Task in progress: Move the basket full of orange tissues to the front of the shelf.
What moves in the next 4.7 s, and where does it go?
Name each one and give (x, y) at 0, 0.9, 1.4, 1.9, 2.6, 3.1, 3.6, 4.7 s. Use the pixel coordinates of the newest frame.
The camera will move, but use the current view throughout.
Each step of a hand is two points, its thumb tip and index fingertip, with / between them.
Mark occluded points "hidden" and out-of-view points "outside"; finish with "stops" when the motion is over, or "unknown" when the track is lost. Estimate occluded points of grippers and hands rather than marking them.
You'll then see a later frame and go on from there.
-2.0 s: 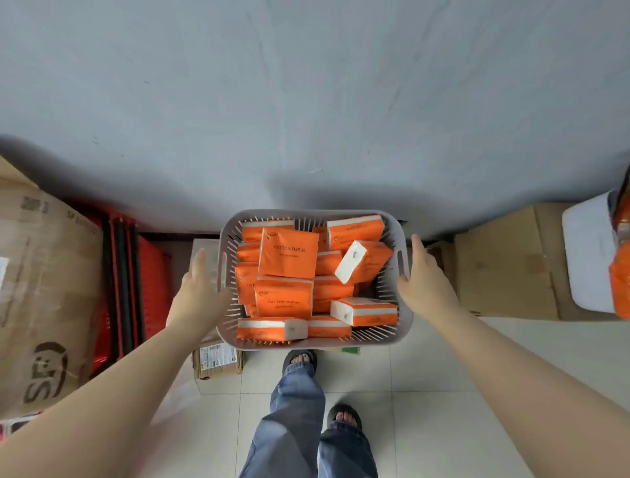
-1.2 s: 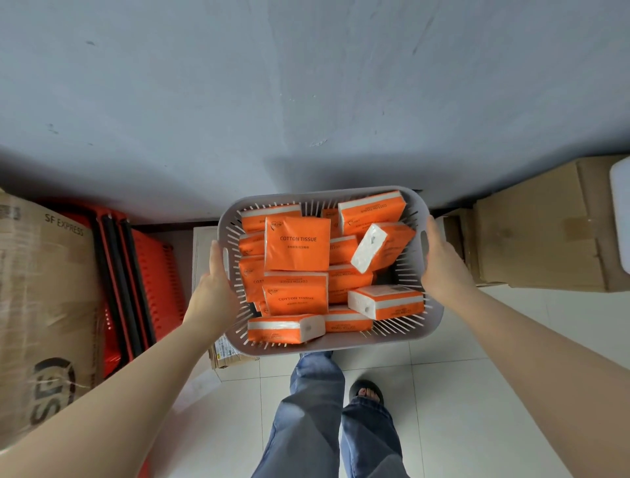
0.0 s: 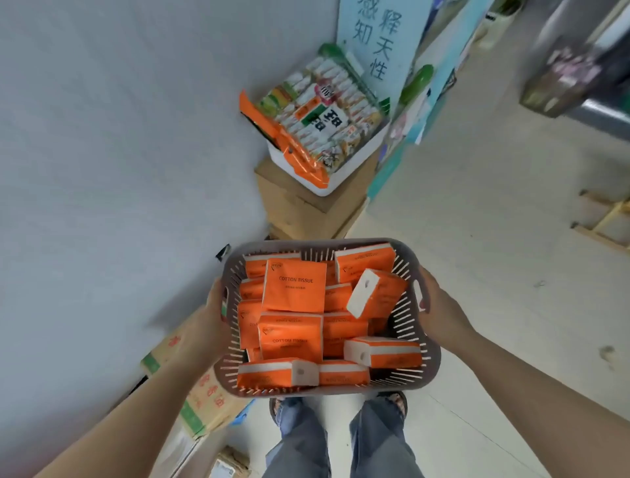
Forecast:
gray slotted plastic basket: (326, 317) (624, 282) outside outside outside outside outside outside
orange tissue pack: (294, 286) (605, 234) outside outside outside outside outside outside
orange tissue pack: (290, 337) (573, 277) (629, 205) outside outside outside outside outside
orange tissue pack: (278, 374) (554, 299) (606, 215) outside outside outside outside outside
orange tissue pack: (383, 353) outside outside outside outside outside outside outside
orange tissue pack: (376, 294) outside outside outside outside outside outside outside
left hand: (242, 314)/(224, 273) (537, 221)/(549, 196) (588, 155)/(600, 135) outside outside outside outside outside
right hand: (406, 299)/(414, 261) outside outside outside outside outside outside outside

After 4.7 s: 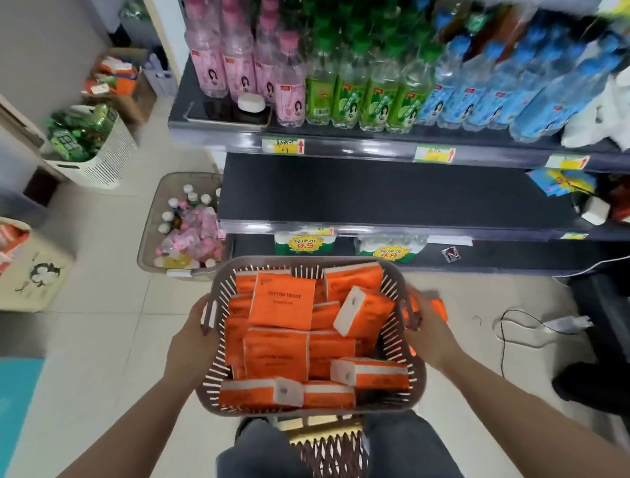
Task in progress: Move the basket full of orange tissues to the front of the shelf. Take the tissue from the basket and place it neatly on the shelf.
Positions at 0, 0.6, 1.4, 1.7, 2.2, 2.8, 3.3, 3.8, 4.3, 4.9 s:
gray slotted plastic basket: (310, 337) (323, 309) (311, 304) stops
orange tissue pack: (282, 301) (304, 289) (297, 290) (297, 289) (298, 288) (298, 288) (298, 288) (296, 288) (302, 278) (296, 271)
orange tissue pack: (276, 355) (302, 321) (296, 313) (295, 311) (295, 310) (295, 310) (295, 310) (298, 311) (296, 301) (275, 269)
orange tissue pack: (261, 393) (295, 345) (290, 328) stops
orange tissue pack: (370, 374) (362, 334) (338, 322) stops
orange tissue pack: (363, 312) (357, 290) (334, 293) stops
left hand: (218, 323)/(211, 296) (272, 301)/(259, 286) (271, 292)/(260, 294) (268, 292)/(258, 292) (277, 290)/(261, 284) (291, 307)/(289, 312) (293, 306)/(289, 305) (292, 311)/(290, 306) (288, 296)/(285, 297) (275, 266)/(274, 268)
right hand: (399, 328)/(399, 288) (378, 301)/(382, 281) (351, 297)/(361, 289) (350, 297)/(360, 289) (347, 291)/(355, 282) (335, 290)/(333, 290) (311, 287)/(310, 288) (301, 284)/(305, 279) (309, 276)/(310, 276) (305, 267)/(304, 261)

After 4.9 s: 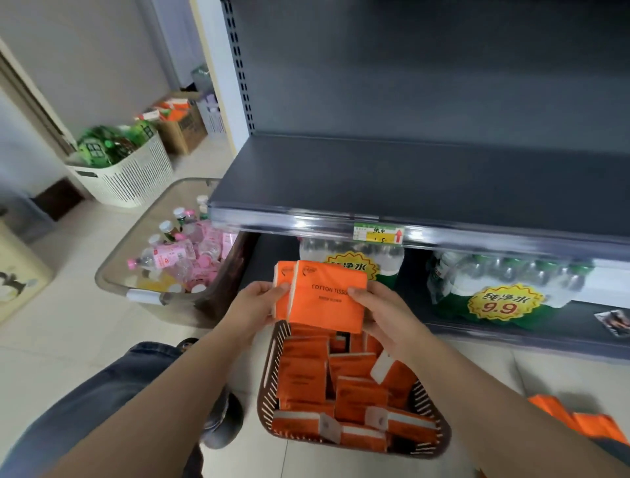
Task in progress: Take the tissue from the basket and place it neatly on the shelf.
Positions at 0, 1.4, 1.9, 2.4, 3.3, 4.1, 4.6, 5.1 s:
orange tissue pack: (328, 297) (298, 141) (294, 135) stops
orange tissue pack: (285, 289) (296, 108) stops
left hand: (286, 284)/(285, 290) (282, 129)/(287, 120) (277, 124)/(280, 118) (275, 127)/(280, 118) (285, 131)/(272, 121) (308, 162)/(298, 127) (317, 212)/(307, 171) (328, 304)/(319, 256)
right hand: (347, 288)/(345, 280) (308, 133)/(310, 124) (303, 130)/(304, 110) (306, 137)/(307, 115) (310, 139)/(327, 114) (339, 161)/(349, 120) (364, 208)/(374, 157) (379, 301)/(385, 243)

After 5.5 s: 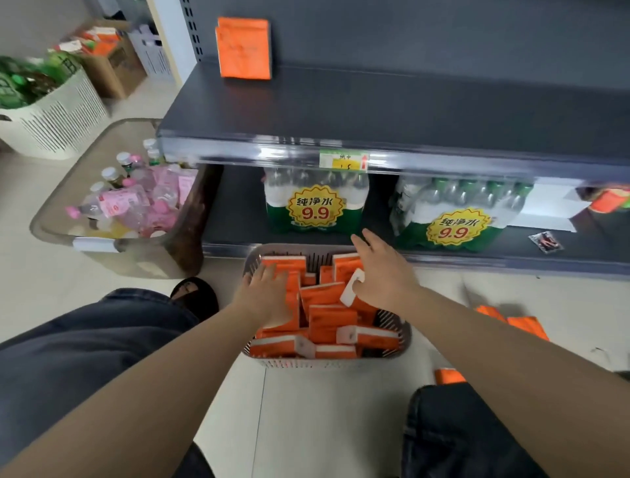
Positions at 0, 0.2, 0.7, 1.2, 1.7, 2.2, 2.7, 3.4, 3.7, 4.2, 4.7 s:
orange tissue pack: (281, 347) (281, 347) (281, 347) (293, 333) (281, 311) (289, 242) (242, 219) (207, 108) (208, 75) (236, 31) (239, 40)
orange tissue pack: (368, 338) (368, 338) (368, 338) (359, 333) (357, 316) (308, 281) (286, 236) (256, 123) (251, 91) (244, 70) (242, 77)
left hand: (295, 307)/(287, 264) (291, 335)/(284, 303) (268, 345)/(269, 340) (267, 341)/(269, 337) (272, 310)/(274, 298) (279, 247)/(270, 245) (259, 182)/(281, 208) (237, 94)/(230, 84) (233, 62)/(228, 58) (227, 48)/(221, 39) (228, 53)/(223, 45)
right hand: (353, 282)/(353, 231) (351, 306)/(354, 259) (373, 347)/(368, 330) (369, 337)/(369, 327) (365, 313)/(365, 306) (319, 264)/(312, 254) (295, 207)/(297, 196) (272, 112)/(272, 113) (266, 79)/(265, 79) (252, 61)/(256, 52) (252, 73)/(259, 58)

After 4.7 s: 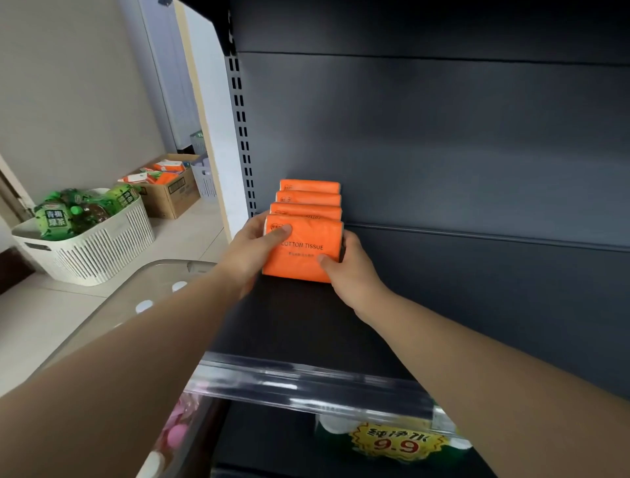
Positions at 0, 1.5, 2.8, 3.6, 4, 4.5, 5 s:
left hand: (290, 227)/(285, 214) (315, 273)/(294, 206) outside outside outside outside outside
right hand: (319, 252)/(329, 229) (366, 290)/(375, 218) outside outside outside outside outside

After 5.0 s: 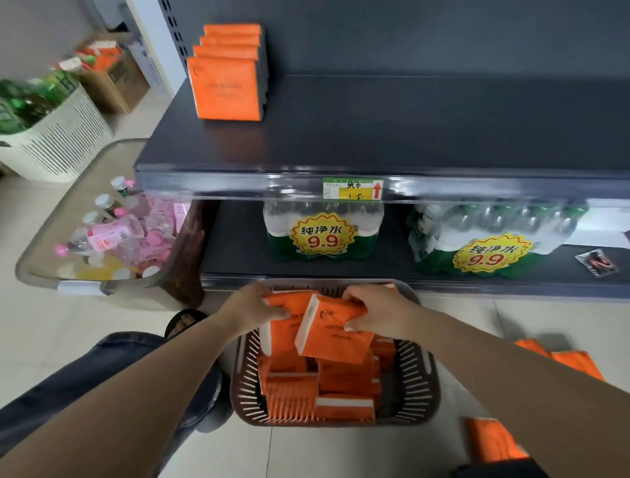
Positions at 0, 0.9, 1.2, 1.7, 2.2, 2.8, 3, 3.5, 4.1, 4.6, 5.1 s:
orange tissue pack: (285, 321) (207, 235) (168, 181) (163, 98) (217, 77) (218, 83) stops
orange tissue pack: (336, 329) (253, 247) (227, 184) (218, 95) (224, 113) (222, 127) (222, 129) (223, 129) (216, 121) stops
left hand: (290, 313)/(279, 296) (230, 217)/(225, 199) (194, 168)/(189, 148) (185, 73)/(197, 79) (195, 99)/(196, 89) (195, 105)/(196, 92) (196, 111)/(198, 98) (192, 111)/(187, 100) (222, 129)/(196, 71) (295, 214)/(279, 149) (328, 304)/(317, 251)
right hand: (341, 326)/(335, 308) (254, 235)/(260, 217) (231, 162)/(254, 133) (230, 80)/(234, 86) (235, 103)/(242, 93) (232, 121)/(239, 93) (232, 124)/(237, 95) (237, 121)/(242, 94) (258, 114)/(268, 56) (331, 199)/(335, 142) (381, 289)/(379, 244)

